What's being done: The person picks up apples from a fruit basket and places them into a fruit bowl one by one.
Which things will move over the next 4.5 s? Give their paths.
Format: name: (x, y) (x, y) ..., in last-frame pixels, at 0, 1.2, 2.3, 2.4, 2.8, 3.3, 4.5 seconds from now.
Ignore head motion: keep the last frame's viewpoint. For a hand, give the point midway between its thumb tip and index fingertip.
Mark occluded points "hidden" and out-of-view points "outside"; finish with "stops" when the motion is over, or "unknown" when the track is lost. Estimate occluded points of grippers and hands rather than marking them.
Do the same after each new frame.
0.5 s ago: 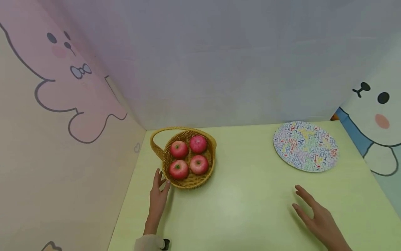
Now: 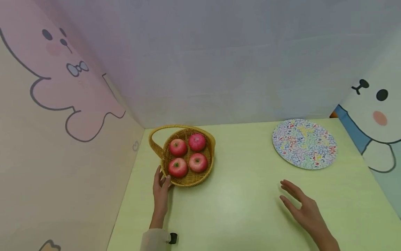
right hand: (281, 190) (242, 180) (205, 173) (201, 173) (189, 170) (179, 167) (176, 167)

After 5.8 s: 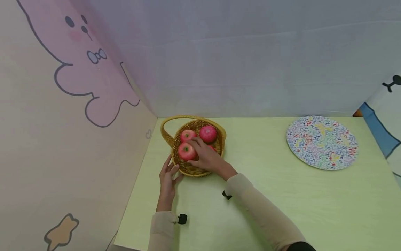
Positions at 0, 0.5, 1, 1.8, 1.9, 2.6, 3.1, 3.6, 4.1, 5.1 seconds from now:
red apple: (187, 151) (196, 147) (211, 152) (244, 151) (250, 149) (291, 135) (312, 128) (329, 128) (335, 128) (333, 129)
right hand: (185, 152) (196, 148) (212, 153) (246, 153) (252, 151) (291, 137) (313, 128) (332, 128) (338, 127) (344, 132)

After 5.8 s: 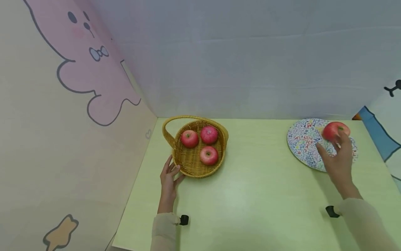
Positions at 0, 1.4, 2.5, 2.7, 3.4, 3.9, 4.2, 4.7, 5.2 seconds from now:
right hand: (326, 137) (253, 166) (212, 161) (209, 157) (205, 153) (206, 153) (206, 154) (204, 155) (204, 151)

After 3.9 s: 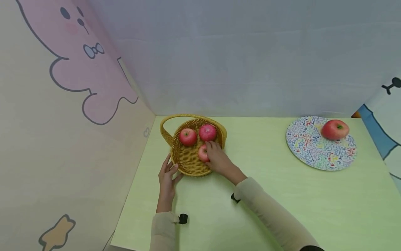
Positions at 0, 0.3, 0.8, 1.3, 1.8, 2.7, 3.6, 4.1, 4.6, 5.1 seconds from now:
red apple: (206, 153) (206, 153) (204, 153) (204, 150) (209, 151) (249, 153) (284, 137) (296, 132) (302, 130) (305, 128)
right hand: (205, 152) (205, 152) (202, 153) (203, 149) (208, 152) (249, 156) (285, 138) (296, 132) (303, 127) (307, 125)

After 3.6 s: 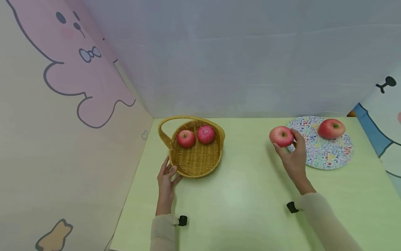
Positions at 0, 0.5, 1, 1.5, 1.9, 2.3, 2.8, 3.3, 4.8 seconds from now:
red apple: (281, 137) (293, 132) (299, 129) (302, 128) stops
right hand: (282, 138) (293, 131) (300, 127) (304, 125) (305, 124) (304, 125) (306, 126) (299, 128) (257, 154)

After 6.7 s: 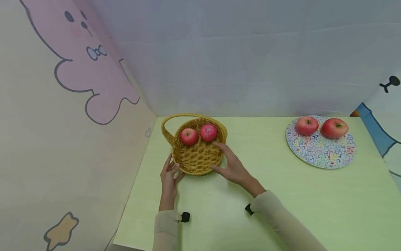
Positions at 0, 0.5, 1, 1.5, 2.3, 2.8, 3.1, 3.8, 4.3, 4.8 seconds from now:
right hand: (210, 156) (199, 151) (193, 143) (188, 140) stops

